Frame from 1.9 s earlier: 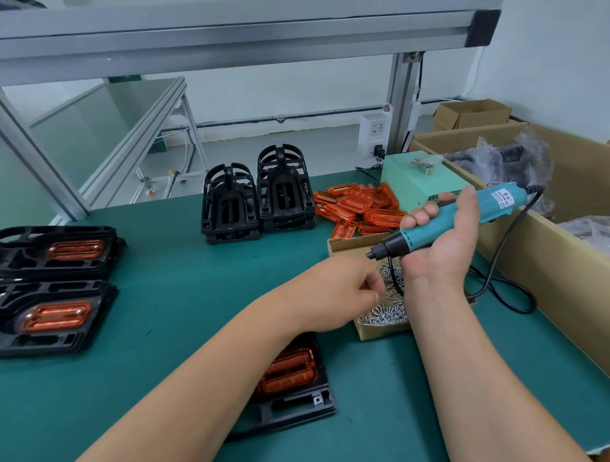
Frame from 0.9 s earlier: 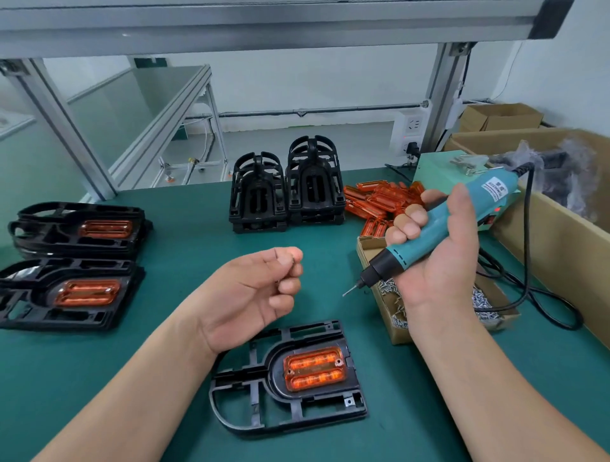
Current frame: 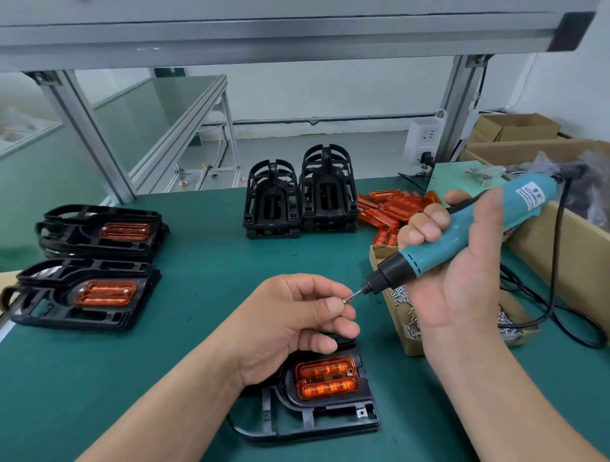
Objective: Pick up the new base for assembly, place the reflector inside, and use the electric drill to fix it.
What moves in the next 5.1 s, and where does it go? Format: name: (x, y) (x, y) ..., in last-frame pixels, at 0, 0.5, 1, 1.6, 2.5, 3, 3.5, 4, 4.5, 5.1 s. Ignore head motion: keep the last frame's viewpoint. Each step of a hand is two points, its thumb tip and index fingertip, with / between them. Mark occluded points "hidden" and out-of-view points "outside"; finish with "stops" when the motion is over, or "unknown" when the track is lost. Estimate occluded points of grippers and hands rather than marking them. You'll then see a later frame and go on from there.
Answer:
teal electric screwdriver: (462, 231) (461, 231) (459, 233) (445, 235) (436, 242) (414, 241) (402, 243) (390, 249) (388, 249) (414, 244)
small silver screw: (345, 301) (346, 300) (347, 302) (340, 291) (343, 325) (353, 361) (350, 371) stops
left hand: (344, 305)/(351, 296) (343, 303)/(346, 302) (341, 301)/(346, 315) (335, 293)/(335, 316) (319, 315)/(315, 308) (332, 357)/(314, 325) (333, 358)/(311, 327) (333, 358)/(307, 331) stops
right hand: (485, 193)/(449, 202) (480, 194)/(445, 203) (477, 194)/(442, 204) (468, 198)/(431, 210) (445, 199)/(418, 216) (397, 211)/(382, 229) (375, 230)/(361, 243) (349, 259)/(343, 268) (338, 265)/(349, 282) (379, 253)/(354, 250)

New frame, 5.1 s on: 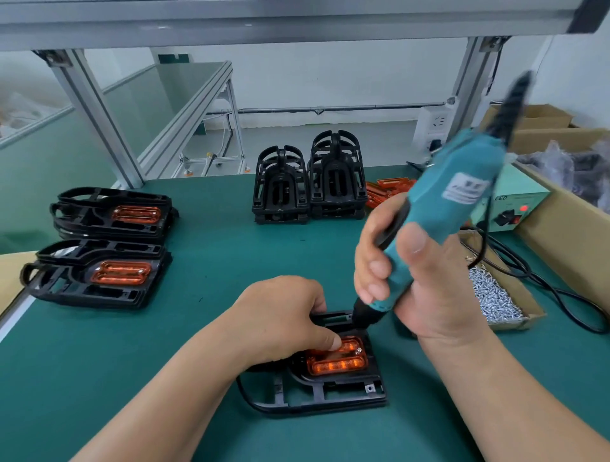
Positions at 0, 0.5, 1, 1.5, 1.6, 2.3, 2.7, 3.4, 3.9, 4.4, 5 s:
teal electric screwdriver: (429, 221) (452, 222) (457, 221) (454, 220) (454, 220) (446, 219) (438, 220) (401, 234) (383, 240) (382, 239) (330, 243)
small silver screw: hidden hidden hidden (346, 298) (346, 299) (346, 303) (348, 308) (324, 341) (314, 356) stops
left hand: (341, 339)/(315, 316) (300, 285)/(323, 271) (328, 291)/(340, 287) (346, 308)/(342, 288) (346, 308)/(342, 289) (347, 312)/(347, 295) (346, 312)/(354, 283) (306, 330)/(315, 309) (309, 336)/(318, 312) (310, 335)/(318, 315) (304, 335)/(295, 332)
right hand: (396, 229)/(368, 228) (462, 183)/(432, 199) (472, 183)/(438, 196) (468, 181)/(436, 196) (469, 182)/(435, 196) (452, 181)/(421, 197) (442, 186)/(413, 199) (395, 202)/(369, 218) (366, 223)/(343, 231) (363, 229)/(339, 234) (296, 267)/(276, 260)

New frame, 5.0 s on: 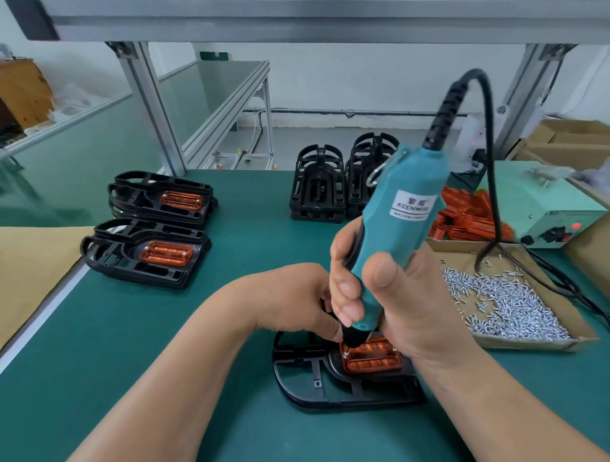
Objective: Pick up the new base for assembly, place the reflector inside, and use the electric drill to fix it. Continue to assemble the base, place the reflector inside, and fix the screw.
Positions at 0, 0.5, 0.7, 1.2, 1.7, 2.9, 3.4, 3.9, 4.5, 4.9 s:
teal electric screwdriver: (393, 238) (389, 234) (387, 234) (415, 234) (488, 221) (483, 228) (484, 226) (494, 224) (496, 225) (492, 229)
black plastic base with orange reflector: (347, 365) (347, 364) (347, 364) (347, 364) (347, 363) (167, 243) (146, 246) (150, 248) (136, 246) (136, 246)
black plastic base: (367, 160) (367, 160) (367, 160) (367, 160) (367, 160) (367, 160) (367, 160) (367, 160) (367, 160) (383, 169)
left hand: (338, 331)/(332, 326) (340, 332)/(328, 321) (340, 333)/(328, 319) (338, 332)/(332, 320) (354, 343)/(351, 310) (177, 221)/(192, 208) (150, 219)/(169, 205) (142, 215)/(182, 203) (302, 210)/(305, 212) (354, 164)/(340, 178)
right hand: (362, 257)/(331, 251) (349, 245)/(348, 263) (347, 241)/(349, 263) (395, 240)/(353, 235) (523, 189)/(468, 197) (521, 185)/(471, 199) (521, 182)/(471, 199) (530, 180)/(476, 198) (531, 182)/(476, 199) (524, 185)/(473, 202)

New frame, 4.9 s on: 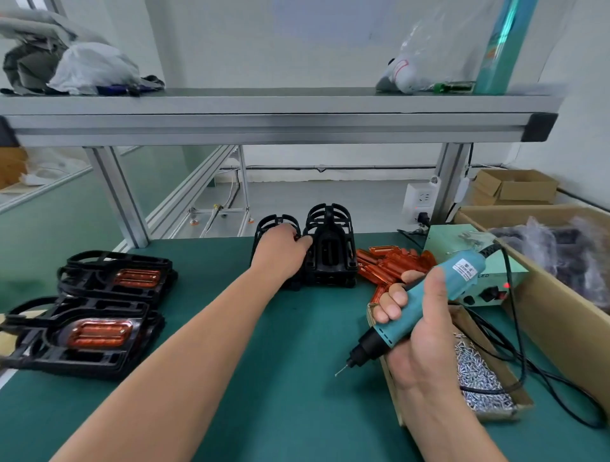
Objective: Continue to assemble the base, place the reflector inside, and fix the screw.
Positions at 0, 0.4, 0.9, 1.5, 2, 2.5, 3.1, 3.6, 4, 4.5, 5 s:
teal electric screwdriver: (419, 305) (421, 305) (422, 305) (429, 304) (437, 303) (434, 305) (458, 300) (463, 302) (464, 300) (470, 301) (458, 299)
black plastic base: (330, 242) (330, 242) (334, 241) (315, 278) (295, 366) (307, 389) (300, 401) (316, 400) stops
orange reflector: hidden hidden hidden hidden hidden hidden hidden hidden hidden (383, 286) (308, 342)
left hand: (306, 236)/(294, 249) (308, 240)/(297, 251) (310, 247)/(302, 247) (296, 298)/(286, 264) (268, 373)/(278, 392) (305, 422)/(304, 334) (336, 370)/(312, 320) (375, 283)/(368, 291) (371, 288)/(371, 290) (370, 288)/(367, 289) (289, 336)/(316, 330)
right hand: (437, 267)/(403, 277) (439, 268)/(404, 278) (440, 268)/(407, 278) (442, 266)/(413, 277) (452, 266)/(423, 277) (450, 266)/(421, 277) (480, 264)/(447, 273) (486, 266)/(453, 273) (490, 268)/(457, 273) (495, 267)/(464, 273) (479, 263)/(446, 272)

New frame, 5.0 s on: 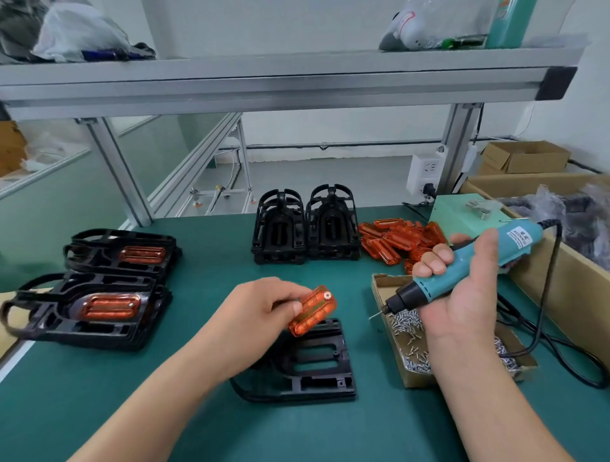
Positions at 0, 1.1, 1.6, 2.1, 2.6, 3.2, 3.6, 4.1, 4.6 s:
teal electric screwdriver: (464, 265) (436, 266) stops
black plastic base: (300, 365) (294, 369) (295, 369) (304, 366) (304, 366) (304, 366) (304, 366) (314, 372) (301, 371)
orange reflector: (313, 311) (307, 355) (307, 356) (307, 353) (301, 341) (303, 313) (321, 344) (334, 348) (317, 363)
left hand: (294, 306)/(321, 298) (295, 333)/(303, 338) (294, 335)/(304, 341) (294, 335)/(306, 340) (287, 329)/(321, 303) (289, 333)/(304, 328) (320, 358)/(314, 354) (337, 345)/(332, 353) (315, 339)/(312, 319)
right hand: (486, 228)/(452, 239) (451, 234)/(416, 245) (451, 234)/(417, 246) (451, 234)/(417, 246) (453, 232)/(419, 244) (456, 231)/(423, 244) stops

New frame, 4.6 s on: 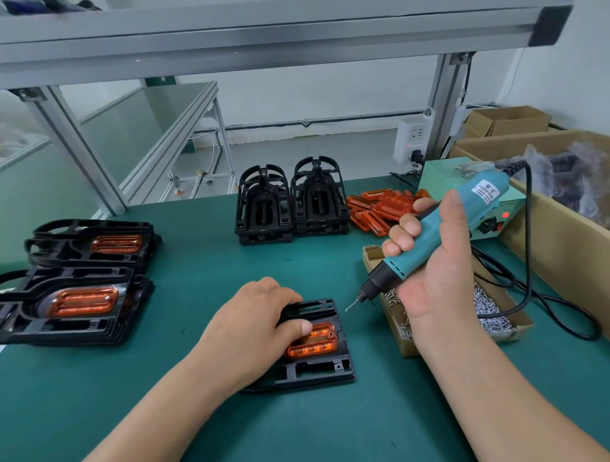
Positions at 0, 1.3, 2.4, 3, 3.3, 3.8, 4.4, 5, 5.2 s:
teal electric screwdriver: (435, 232) (464, 223) (536, 224) (531, 224) (528, 224) (494, 223) (483, 230) (471, 235) (473, 235)
black plastic base: (295, 351) (305, 381) (322, 393) stops
orange reflector: (312, 341) (321, 367) (331, 373) stops
small silver screw: hidden hidden hidden hidden hidden (289, 271) (344, 326) (347, 332) (347, 331)
left hand: (308, 316)/(304, 297) (321, 346)/(316, 319) (442, 326)/(426, 326) (435, 316)/(430, 316) (444, 313)/(430, 312) (287, 275)/(302, 264) (343, 333)/(352, 323) (349, 340)/(355, 328) (347, 338)/(353, 327)
right hand: (446, 193)/(416, 209) (473, 183)/(452, 199) (560, 188)/(528, 200) (559, 187)/(527, 201) (555, 188)/(523, 201) (510, 185)/(480, 198) (511, 186)/(467, 200) (489, 193)/(449, 207) (492, 193)/(450, 208)

